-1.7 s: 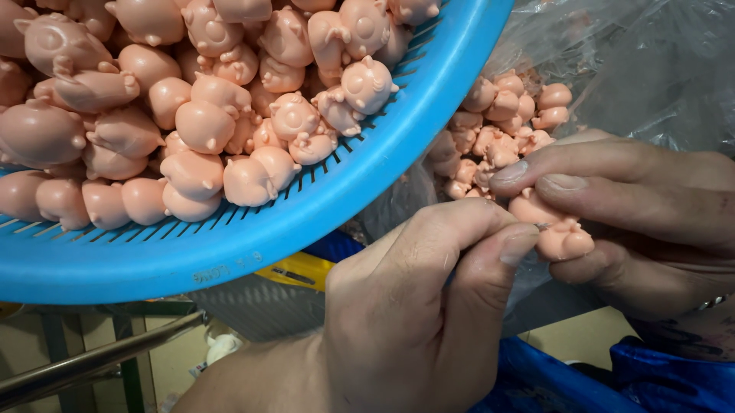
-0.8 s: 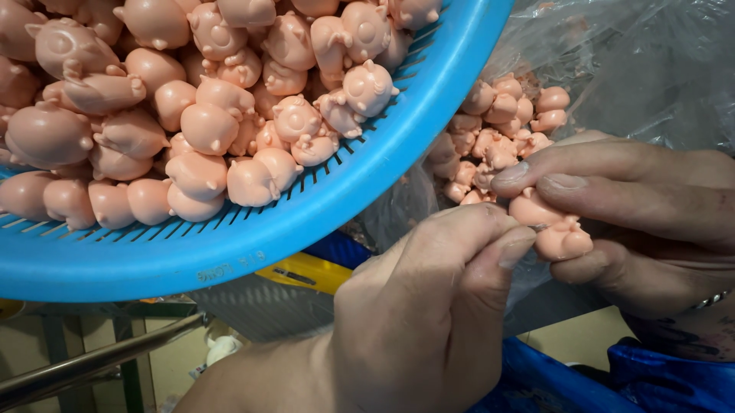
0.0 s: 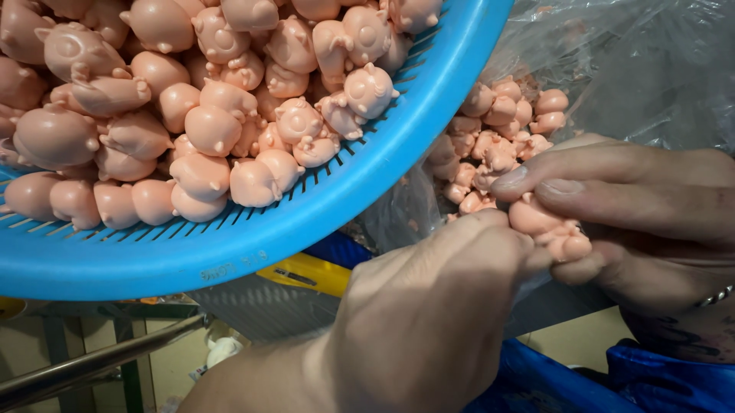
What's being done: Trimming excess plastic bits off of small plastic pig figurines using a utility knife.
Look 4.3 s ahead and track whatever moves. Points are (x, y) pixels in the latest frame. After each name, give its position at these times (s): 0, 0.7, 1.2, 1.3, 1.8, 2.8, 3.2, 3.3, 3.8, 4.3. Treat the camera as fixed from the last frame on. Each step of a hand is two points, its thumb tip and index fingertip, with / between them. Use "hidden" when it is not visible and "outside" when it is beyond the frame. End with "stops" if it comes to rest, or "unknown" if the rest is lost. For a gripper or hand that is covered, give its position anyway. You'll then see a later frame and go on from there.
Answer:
pink plastic pig figurine: (550, 228) (551, 215) (545, 219) (545, 220) (546, 216) (558, 205) stops
left hand: (545, 256)/(539, 237) (505, 246)/(512, 242) (500, 243)/(510, 246) (501, 245)/(513, 248) (500, 247)/(513, 248) (503, 243)/(510, 234) (504, 240)/(506, 237) (507, 240)/(510, 237) (511, 241)/(517, 239) (511, 242)/(517, 238)
right hand: (567, 267)/(544, 202) (562, 255)/(552, 183) (552, 224)/(555, 198) (556, 215)/(547, 195) (558, 227)/(555, 184) (543, 248)/(589, 179) (541, 243)/(591, 189) (531, 243)/(590, 190) (538, 249)/(587, 188) (537, 251)/(581, 185)

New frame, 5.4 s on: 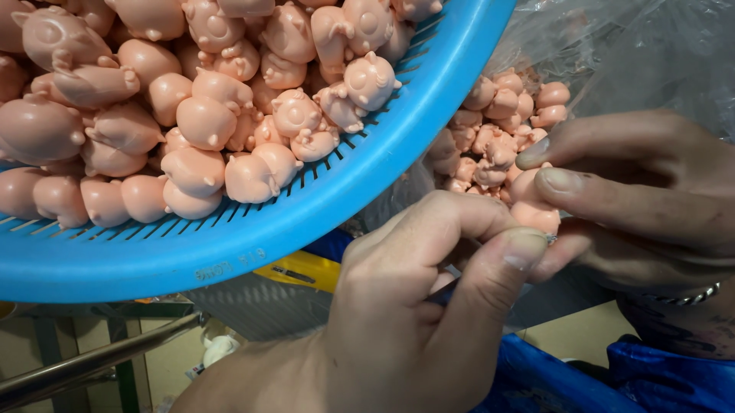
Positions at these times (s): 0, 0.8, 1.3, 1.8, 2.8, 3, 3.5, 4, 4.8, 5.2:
small metal trimming blade: (550, 239) (541, 225) (544, 233) (531, 209) hidden hidden outside (718, 212) (677, 132) (656, 146)
pink plastic pig figurine: (533, 206) (536, 214) (534, 219) (550, 224) hidden hidden hidden hidden hidden hidden
left hand: (532, 240)/(532, 248) (516, 237)/(518, 233) (528, 245)/(526, 254) (497, 227)/(507, 221) (563, 259)/(563, 248) (663, 297)/(654, 279) (692, 256)/(683, 228) outside (650, 116)/(603, 118) (627, 133)/(592, 133)
right hand: (532, 244)/(550, 190) (531, 260)/(548, 189) (539, 250)/(536, 196) (548, 279)/(553, 183) (664, 151)/(630, 92) outside/(726, 19) outside outside (465, 31)/(474, 33) outside/(525, 10)

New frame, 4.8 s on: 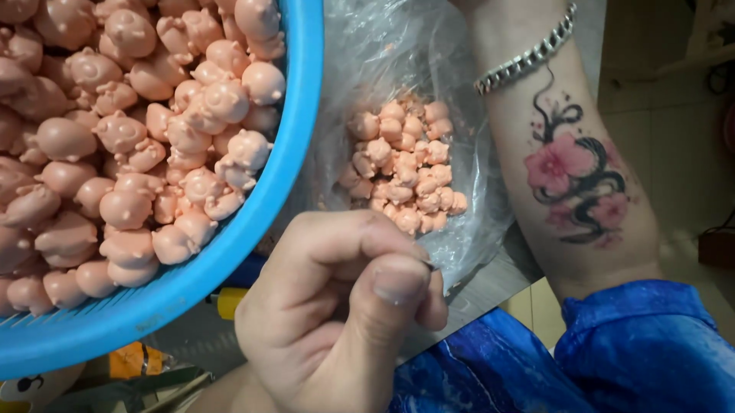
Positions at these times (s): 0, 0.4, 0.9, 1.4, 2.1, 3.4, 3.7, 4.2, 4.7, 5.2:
small metal trimming blade: (432, 266) (428, 273) (431, 279) (423, 238) hidden hidden hidden hidden (412, 249) (404, 250)
handful of pink pig figurines: hidden hidden hidden (463, 163) (460, 225) (502, 222) (498, 225) (504, 221) (494, 226) (492, 231)
pink plastic pig figurine: hidden hidden hidden hidden (430, 208) (444, 241) (450, 247) (464, 222) (454, 220) (454, 223)
left hand: (400, 269)/(398, 253) (396, 276)/(398, 260) (405, 284)/(405, 264) (404, 260)/(409, 241) (432, 294)/(434, 274) (448, 310)/(454, 296) (450, 300)/(460, 290) (401, 281)/(399, 264) (395, 271)/(396, 252) (390, 273)/(396, 254)
right hand: (385, 104)/(394, 103) (395, 94)/(413, 98) (439, 1)/(471, 27) (455, 85)/(399, 153) (443, 210)/(401, 201) (517, 215)/(430, 186) (508, 240)/(437, 182) (488, 242)/(458, 193) (469, 240)/(441, 193) (467, 245)/(454, 198)

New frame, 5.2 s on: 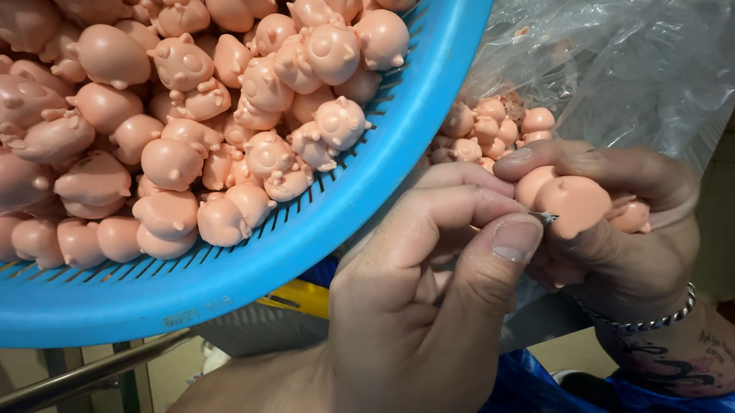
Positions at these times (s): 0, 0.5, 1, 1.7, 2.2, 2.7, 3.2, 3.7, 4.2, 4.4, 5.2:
small metal trimming blade: (546, 217) (552, 223) (547, 220) (568, 242) (546, 226) (560, 240) (532, 222) (533, 226) (530, 226) (532, 228) (543, 236)
handful of pink pig figurines: (620, 218) (619, 218) (617, 220) (620, 219) (613, 220) (612, 221) (640, 221) (645, 225) (645, 233) stops
pink plastic pig figurine: (564, 201) (561, 200) (560, 201) (562, 199) (555, 197) (553, 196) (558, 216) (551, 222) (544, 224) stops
left hand: (520, 242)/(524, 220) (530, 243)/(531, 226) (526, 239)/(527, 221) (537, 255)/(541, 242) (526, 243)/(532, 231) (541, 254)/(541, 240) (508, 241)/(510, 224) (503, 240)/(514, 233) (502, 235)/(520, 230) (507, 238)/(521, 232) (518, 248)/(527, 236)
right hand: (578, 229)/(571, 170) (572, 228)/(572, 168) (571, 229)/(573, 169) (571, 225)/(558, 167) (568, 226)/(562, 163) (565, 222)/(551, 163) (601, 231)/(569, 171) (599, 240)/(562, 188) (586, 236)/(566, 192) (582, 235)/(561, 194) (588, 234)/(557, 191)

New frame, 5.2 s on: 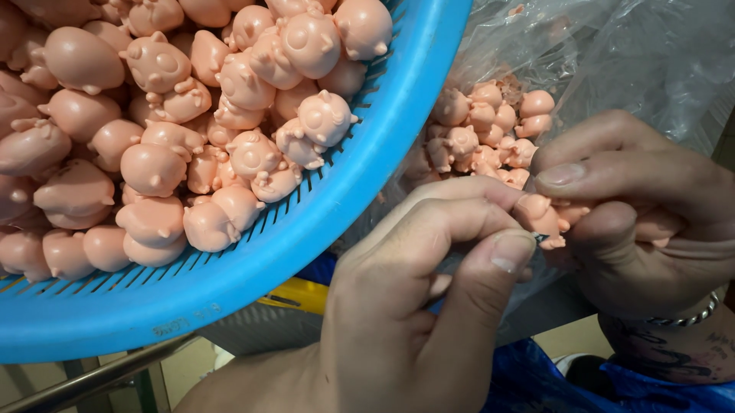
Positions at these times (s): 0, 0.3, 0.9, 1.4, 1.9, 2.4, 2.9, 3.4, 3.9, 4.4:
handful of pink pig figurines: (655, 226) (654, 227) (654, 224) (651, 225) (648, 223) (648, 224) (644, 223) (654, 212) (673, 215) (689, 220)
pink plastic pig figurine: (546, 219) (545, 219) (544, 216) (542, 217) (540, 215) (540, 216) (538, 217) (545, 207) (569, 222) (579, 228)
left hand: (514, 251)/(523, 238) (506, 244)/(517, 232) (508, 242)/(517, 225) (520, 248)/(524, 235) (520, 248)/(524, 229) (512, 245)/(514, 227) (514, 250)/(522, 233) (536, 286)/(560, 269) (520, 263)/(520, 243) (513, 249)/(507, 226)
right hand: (591, 229)/(558, 183) (590, 227)/(555, 183) (588, 224)/(556, 183) (585, 222)/(556, 181) (585, 222)/(554, 181) (583, 223)/(555, 181) (580, 224)/(553, 184) (593, 202)/(565, 172) (620, 216)/(577, 175) (633, 217)/(602, 178)

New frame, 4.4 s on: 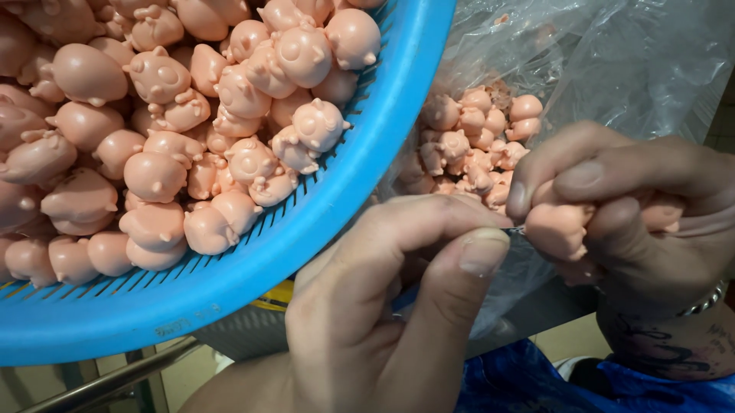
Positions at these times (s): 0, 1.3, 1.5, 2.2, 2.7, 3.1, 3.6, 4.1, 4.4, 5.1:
small metal trimming blade: (513, 231) (498, 235) (498, 235) (501, 234) (502, 234) (503, 233) (503, 239) (501, 233) (505, 239) (503, 228)
handful of pink pig figurines: (658, 216) (630, 248) (630, 248) (629, 241) (626, 241) stops
pink plastic pig figurine: (558, 226) (525, 215) (523, 213) (521, 210) (521, 208) stops
left hand: (489, 245)/(485, 224) (468, 248)/(487, 234) (472, 246)/(484, 232) (477, 249)/(486, 234) (486, 260)/(493, 265) (473, 249)/(482, 236) (475, 254)/(485, 244) (474, 248)/(483, 238) (475, 252)/(485, 242) (477, 245)/(487, 231)
right hand: (607, 214)/(578, 177) (540, 257)/(556, 221) (535, 250)/(553, 218) (542, 236)/(554, 207) (539, 243)/(543, 221) (535, 235)/(543, 208) (541, 236)/(545, 211) (536, 239)/(547, 213) (539, 235)/(547, 206) (540, 230)/(545, 203)

